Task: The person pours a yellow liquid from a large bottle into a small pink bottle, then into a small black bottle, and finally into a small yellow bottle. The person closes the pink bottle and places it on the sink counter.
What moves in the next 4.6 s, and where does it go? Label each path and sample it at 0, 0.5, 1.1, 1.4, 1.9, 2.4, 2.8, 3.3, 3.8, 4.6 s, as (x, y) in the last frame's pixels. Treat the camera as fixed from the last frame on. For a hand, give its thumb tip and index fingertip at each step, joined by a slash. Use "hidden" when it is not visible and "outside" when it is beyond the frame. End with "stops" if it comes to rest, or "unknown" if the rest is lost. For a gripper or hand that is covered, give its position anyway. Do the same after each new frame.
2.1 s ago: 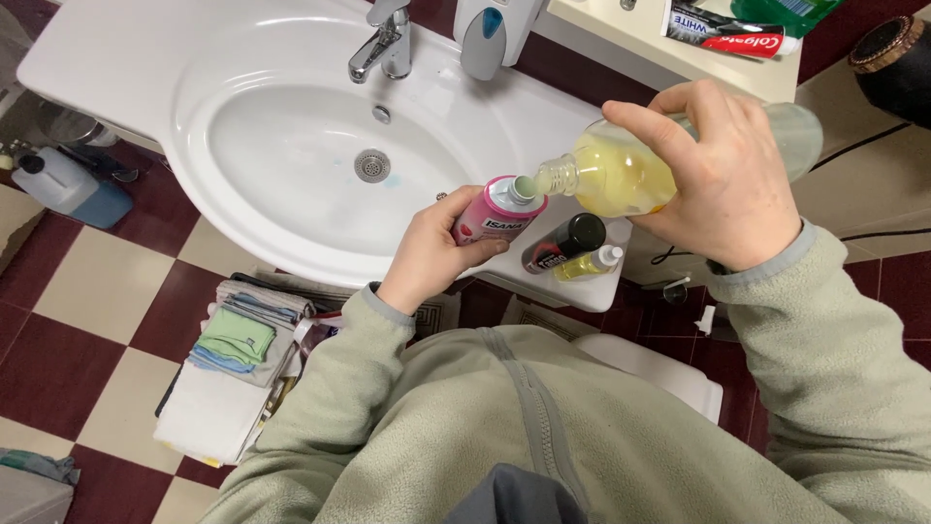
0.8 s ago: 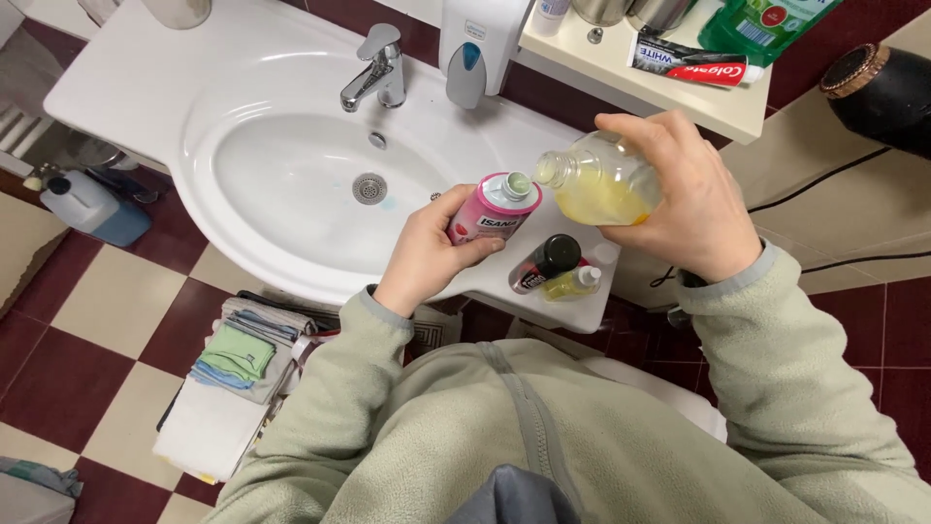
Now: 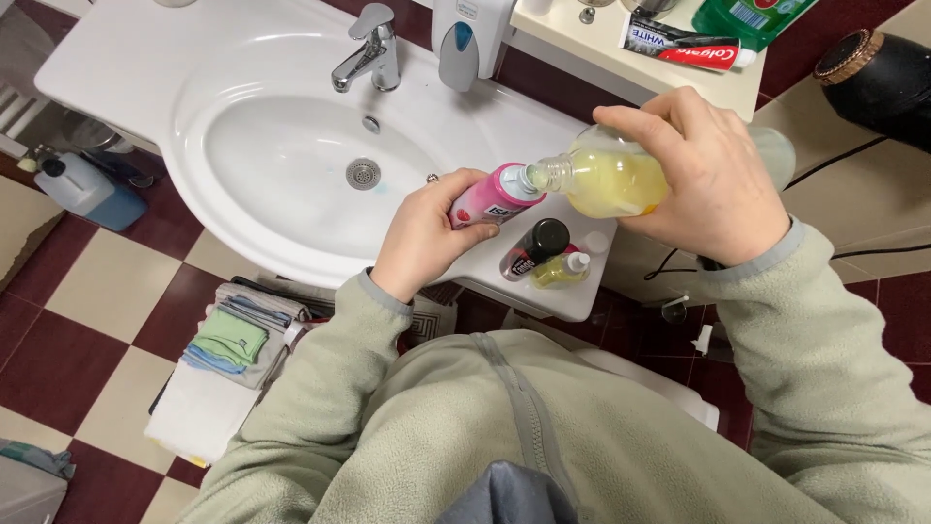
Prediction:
pink Isana bottle: (492, 198) (460, 185) (456, 273) (460, 282) (450, 298) (495, 302) (521, 307) (573, 332) (600, 353) (593, 372)
large clear bottle of yellow liquid: (647, 169) (647, 165) (614, 160) (613, 158) (612, 167) stops
pink bottle cap: hidden (574, 249) (574, 249) (574, 249) (574, 249) (572, 250) (660, 217) (614, 286) (663, 303) (637, 326)
left hand: (495, 231)/(496, 187) (484, 212)/(460, 168) (480, 274)/(464, 242) (481, 289)/(463, 260) (479, 312)/(456, 279) (519, 316)/(498, 283) (541, 323)/(523, 286) (590, 353)/(576, 313) (616, 369)/(617, 315) (615, 378)/(599, 345)
right hand: (604, 200)/(604, 112) (614, 215)/(647, 104) (594, 176)/(650, 125) (589, 173)/(657, 116) (610, 247)/(619, 230) (574, 263)/(562, 244) (644, 245)/(685, 177) (629, 310)/(617, 258) (696, 315)/(654, 269) (624, 326)/(603, 291)

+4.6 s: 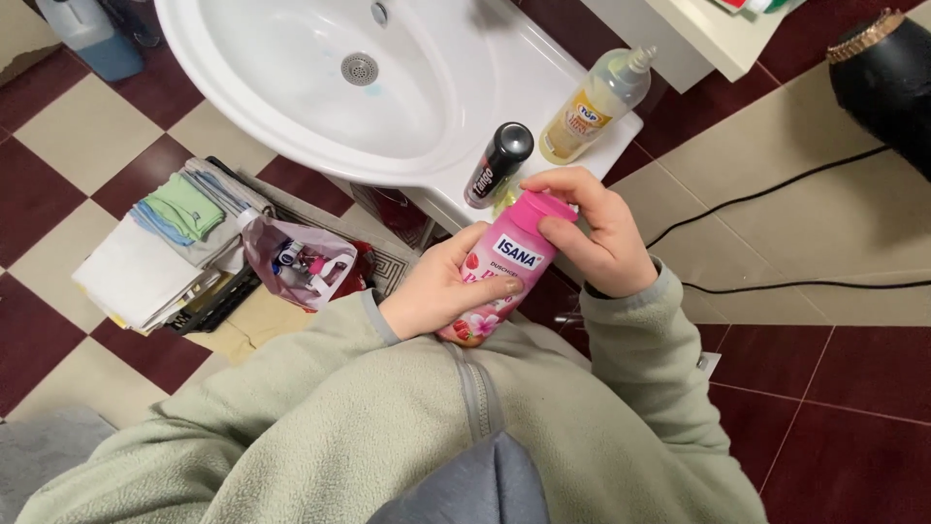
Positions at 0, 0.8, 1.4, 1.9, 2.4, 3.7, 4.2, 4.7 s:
pink Isana bottle: (499, 277) (518, 301) (538, 309) (457, 263) (449, 262) (478, 41) (565, 79) (556, 82)
pink bottle cap: (544, 213) (568, 259) (595, 279) (474, 202) (463, 200) (496, 16) (583, 66) (577, 64)
white bottle cap: (567, 198) (567, 198) (567, 198) (562, 195) (655, 45) (608, 83) (629, 92) (576, 221)
left hand: (518, 287)/(514, 253) (523, 359)/(532, 316) (536, 352)/(539, 306) (496, 301)/(469, 265) (474, 287)/(458, 261) (490, 81)/(484, 49) (566, 112)/(572, 84) (481, 96)/(481, 73)
right hand: (537, 223)/(527, 183) (533, 275)/(557, 241) (559, 298)/(581, 256) (554, 208)/(564, 184) (640, 69)/(666, 26) (605, 100)/(612, 73) (608, 96)/(645, 89) (561, 226)/(593, 217)

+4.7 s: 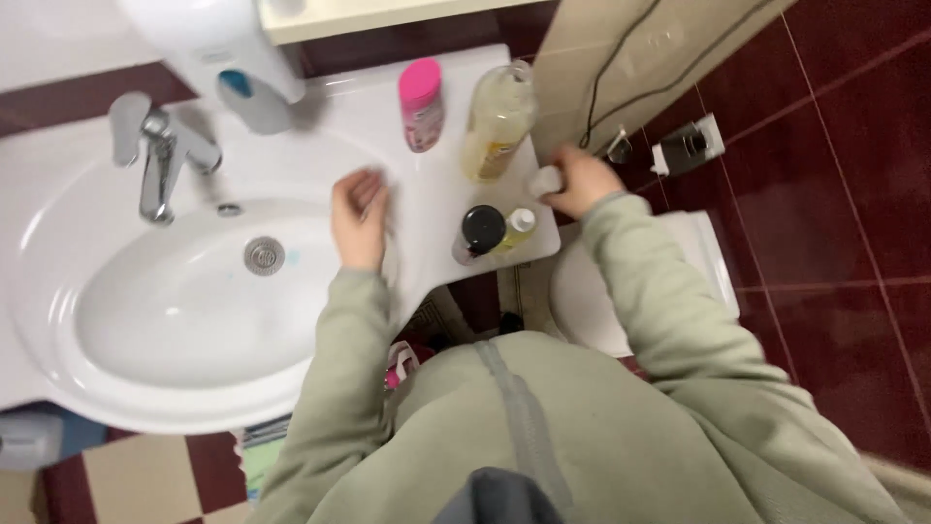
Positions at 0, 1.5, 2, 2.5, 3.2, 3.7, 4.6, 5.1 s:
right hand: (543, 199)/(553, 162) outside outside outside outside (665, 514)/(668, 514) (411, 395)/(405, 391) (406, 380)/(399, 350)

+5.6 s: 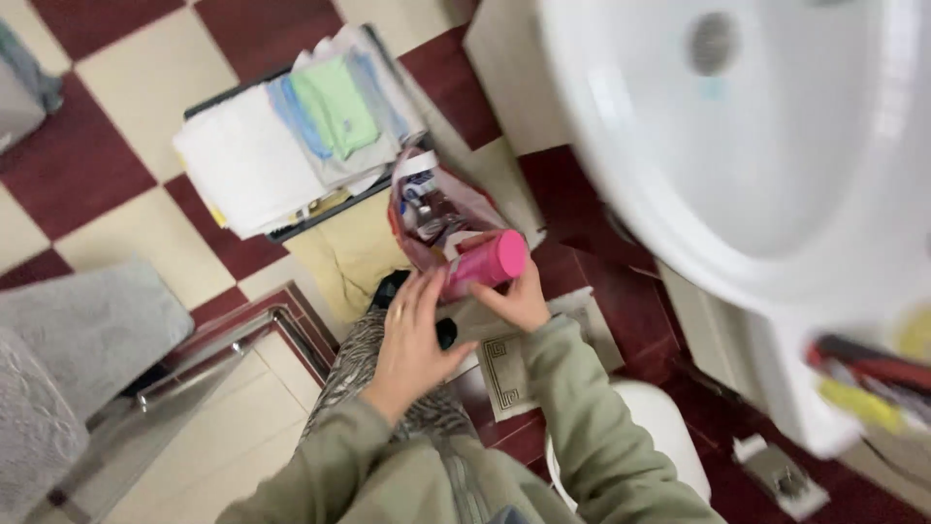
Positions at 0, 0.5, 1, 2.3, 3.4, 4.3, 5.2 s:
large clear bottle of yellow liquid: (913, 342) (913, 342) (913, 342) (913, 342) outside outside outside
pink Isana bottle: (477, 268) (731, 483) outside (798, 391) outside outside outside
pink bottle cap: (509, 253) outside outside (888, 451) (874, 448) stops
left hand: (472, 343)/(442, 267) (613, 445)/(753, 412) outside (786, 423)/(804, 374) outside outside outside
right hand: (463, 284)/(476, 239) outside/(845, 507) outside (866, 461)/(928, 453) outside outside outside

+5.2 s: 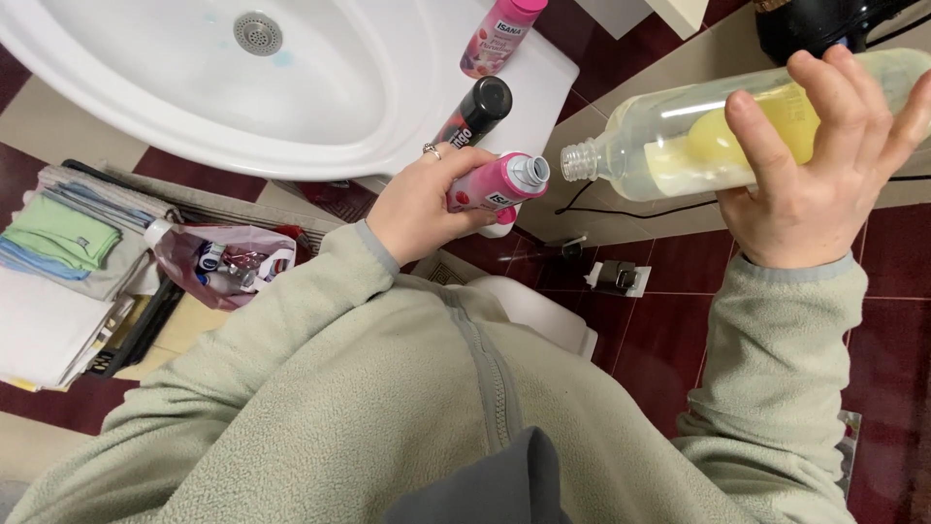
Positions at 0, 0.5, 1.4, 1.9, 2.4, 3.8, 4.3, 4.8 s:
large clear bottle of yellow liquid: (749, 134) (737, 134) (734, 136) (715, 134) (718, 132) hidden hidden hidden
right hand: (773, 135)/(735, 98) (761, 119)/(739, 96) (784, 121)/(741, 92) (763, 142)/(748, 97) (751, 134)/(761, 90) unknown

